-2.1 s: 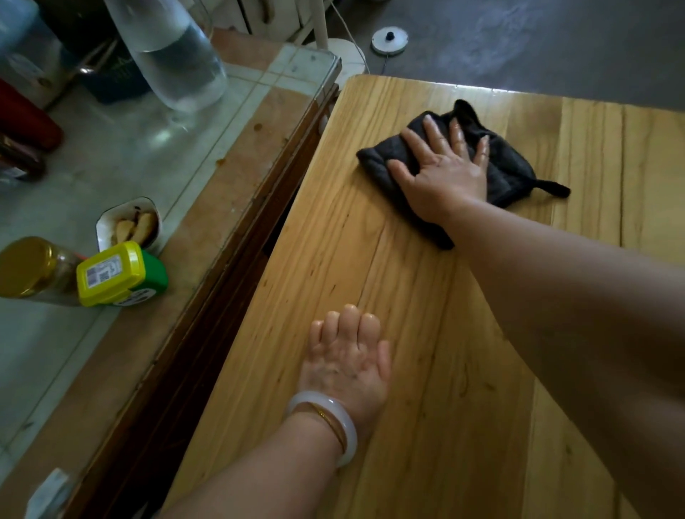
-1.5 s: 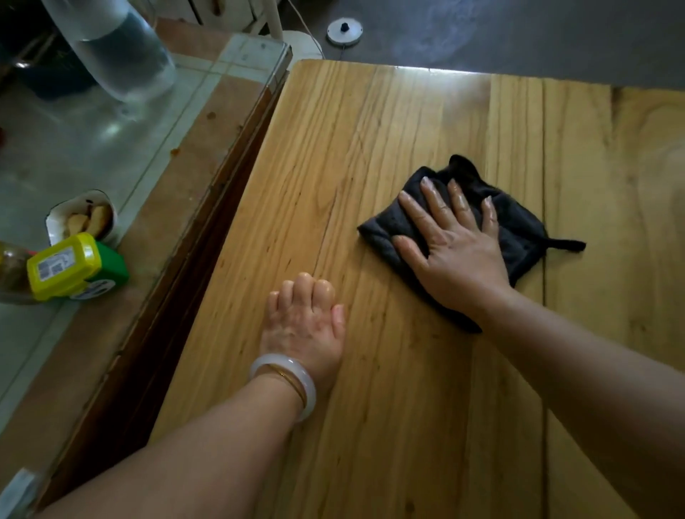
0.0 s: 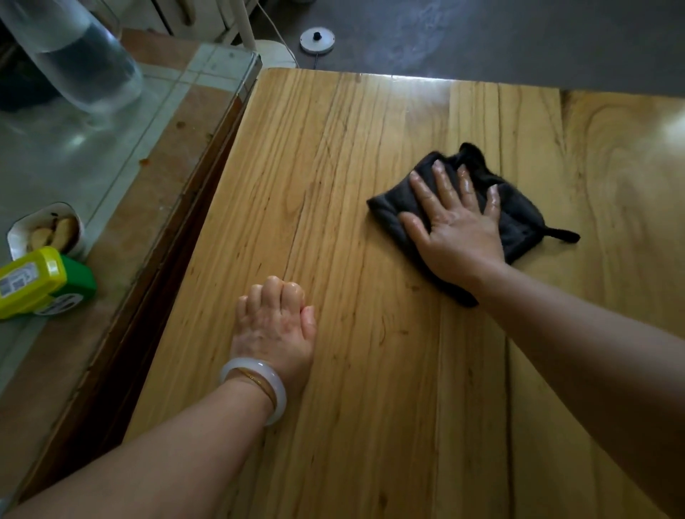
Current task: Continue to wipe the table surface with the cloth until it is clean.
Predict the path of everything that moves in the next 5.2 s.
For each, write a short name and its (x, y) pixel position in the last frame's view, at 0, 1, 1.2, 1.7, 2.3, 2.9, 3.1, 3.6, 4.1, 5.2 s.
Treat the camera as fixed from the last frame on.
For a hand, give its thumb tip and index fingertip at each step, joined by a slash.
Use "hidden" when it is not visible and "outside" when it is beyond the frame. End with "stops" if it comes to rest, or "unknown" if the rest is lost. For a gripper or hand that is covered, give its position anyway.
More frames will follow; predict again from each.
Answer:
dark gray cloth with hanging loop: (458, 220) (609, 230) (593, 198) (413, 147) (533, 146) (592, 288) (563, 341) (548, 277) (528, 181) (601, 260)
left hand: (303, 307)/(294, 312) (446, 259)/(432, 260) (446, 263)/(433, 264) (440, 265)/(428, 259) (443, 266)/(433, 266) stops
right hand: (407, 213)/(415, 172) (560, 197)/(587, 166) (548, 166)/(575, 140) (371, 145)/(370, 112) (488, 132)/(499, 101) (538, 279)/(537, 231) (504, 350)/(499, 291) (494, 285)/(485, 232) (481, 175)/(488, 137) (547, 266)/(537, 217)

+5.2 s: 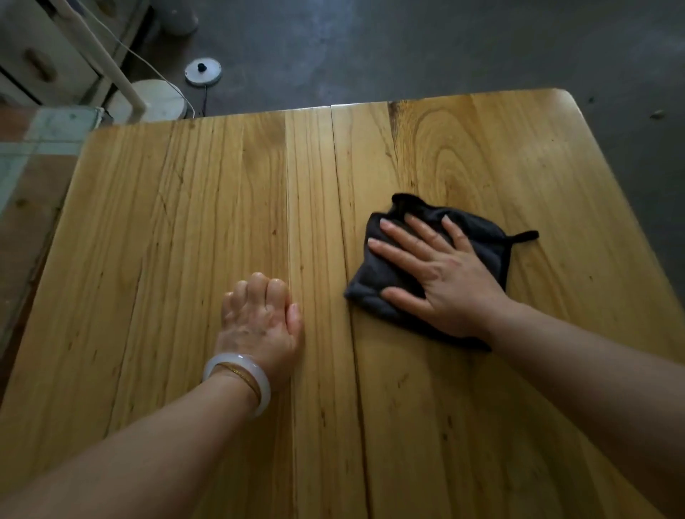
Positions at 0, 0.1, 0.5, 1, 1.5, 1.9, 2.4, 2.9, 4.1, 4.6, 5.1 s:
dark gray cloth with hanging loop: (430, 271) (432, 245) (445, 188) (475, 271) (518, 355) (516, 256) (513, 180) (446, 167) (566, 311) (570, 215) (568, 177)
left hand: (291, 306)/(283, 309) (291, 306)/(283, 310) (291, 307)/(282, 314) (294, 308)/(283, 312) (293, 300)/(281, 299) (421, 292)/(401, 282) (417, 298)/(402, 299) (419, 299)/(403, 297) (423, 296)/(402, 297) (418, 297)/(401, 300) (417, 299)/(402, 301)
right hand: (385, 288)/(373, 238) (387, 253)/(378, 207) (396, 178)/(409, 142) (424, 259)/(435, 214) (479, 391)/(443, 333) (472, 264)/(457, 216) (465, 153)/(491, 127) (406, 165)/(408, 130) (511, 315)/(508, 258) (519, 206)/(525, 168) (528, 157)/(546, 130)

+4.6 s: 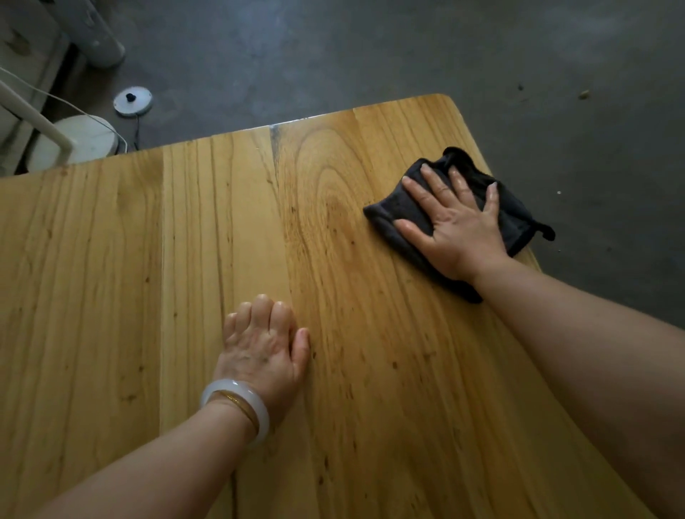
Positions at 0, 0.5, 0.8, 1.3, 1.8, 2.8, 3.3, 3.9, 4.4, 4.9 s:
dark gray cloth with hanging loop: (452, 222) (453, 181) (467, 218) (493, 350) (396, 374) (389, 350) outside (304, 399) (305, 344) outside
left hand: (298, 329)/(285, 333) (297, 331)/(285, 334) (300, 329)/(285, 333) (303, 327)/(285, 327) (300, 323)/(285, 319) (289, 321)/(283, 313) (210, 499)/(208, 494) (218, 495)/(208, 491) (215, 501)/(212, 496) (195, 508)/(204, 485)
right hand: (400, 218)/(407, 178) (409, 166)/(428, 135) (424, 204)/(441, 169) (431, 331)/(449, 277) (332, 385)/(338, 316) (328, 333)/(346, 281) outside/(295, 445) (247, 428)/(241, 359) (248, 350)/(252, 297) outside/(241, 474)

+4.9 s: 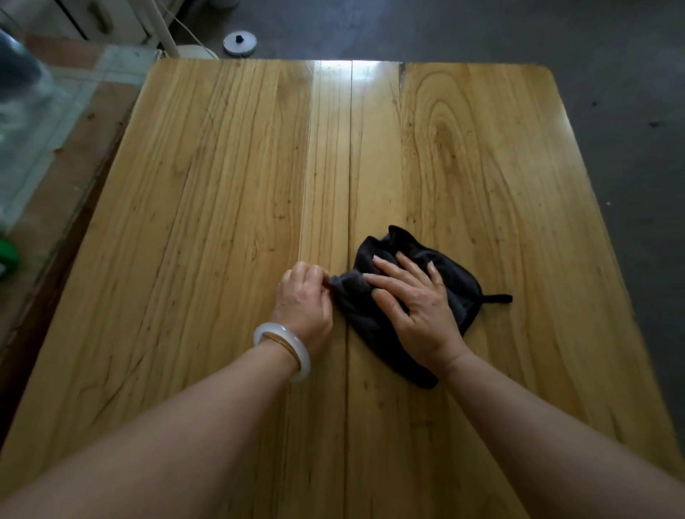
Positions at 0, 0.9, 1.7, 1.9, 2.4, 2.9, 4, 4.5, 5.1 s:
dark gray cloth with hanging loop: (407, 303) (404, 311) (391, 334) (386, 326) (398, 190) (392, 320) (441, 222) (455, 325) (465, 325)
left hand: (324, 285)/(327, 280) (359, 298)/(346, 306) (377, 316)/(359, 297) (375, 293)/(369, 278) (337, 136)/(331, 145) (328, 323)/(313, 331) (330, 277)/(319, 288) stops
right hand: (375, 288)/(361, 270) (405, 282)/(417, 277) (428, 342)/(461, 324) (425, 328)/(449, 300) (449, 209)/(451, 175) (397, 355)/(413, 358) (404, 212)/(410, 179) (410, 317)/(422, 277) (430, 343)/(412, 299)

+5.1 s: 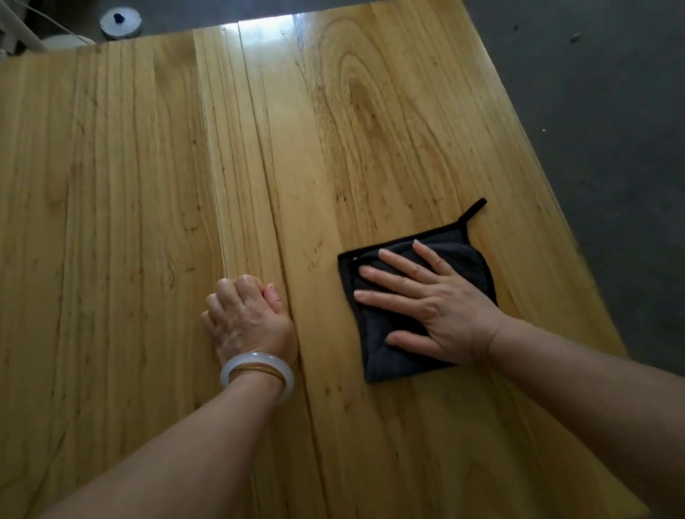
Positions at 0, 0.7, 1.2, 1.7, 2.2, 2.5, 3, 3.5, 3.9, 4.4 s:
dark gray cloth with hanging loop: (417, 303) (431, 275) (404, 379) (472, 270) (493, 294) (492, 361) (521, 281) (522, 210) (537, 231) (586, 345)
left hand: (268, 288)/(256, 299) (267, 289)/(253, 295) (267, 287)/(255, 295) (265, 287)/(254, 297) (265, 288)/(250, 295) (280, 282)/(266, 287) (375, 283)/(362, 285) (374, 285)/(364, 294) (377, 287)/(364, 294) (373, 284)/(358, 285)
right hand: (385, 332)/(359, 288) (385, 253)/(415, 216) (358, 409)/(342, 352) (427, 277)/(420, 232) (450, 271)/(474, 233) (443, 372)/(435, 319) (475, 287)/(465, 240) (496, 182)/(525, 153) (512, 203)/(540, 173) (556, 313)/(586, 279)

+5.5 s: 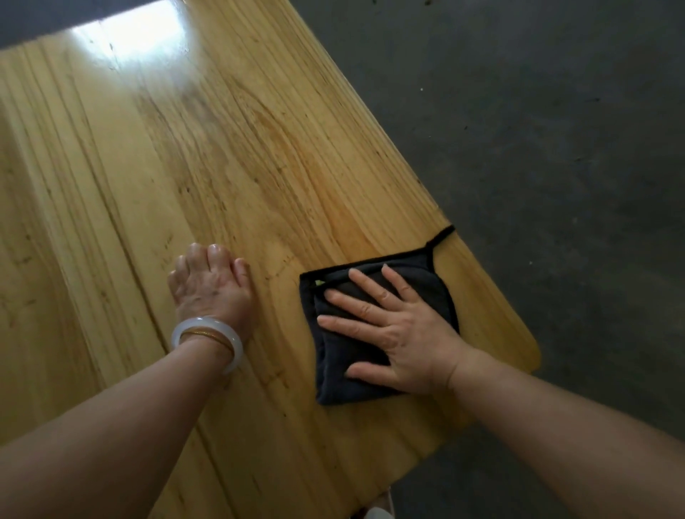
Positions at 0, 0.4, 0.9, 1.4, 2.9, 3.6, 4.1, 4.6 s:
dark gray cloth with hanging loop: (380, 326) (444, 273) (474, 343) (374, 421) (200, 320) (151, 480) (63, 339) (46, 289)
left hand: (237, 259)/(226, 264) (236, 260)/(226, 265) (237, 259)/(223, 258) (202, 335)/(195, 335) (115, 447)/(124, 440) outside/(5, 497) (3, 497)/(5, 497) (8, 497)/(11, 494)
right hand: (348, 363)/(324, 311) (409, 282)/(407, 236) (428, 339)/(447, 290) (308, 433)/(336, 369) (138, 333)/(152, 276) outside (17, 388)/(2, 333) outside

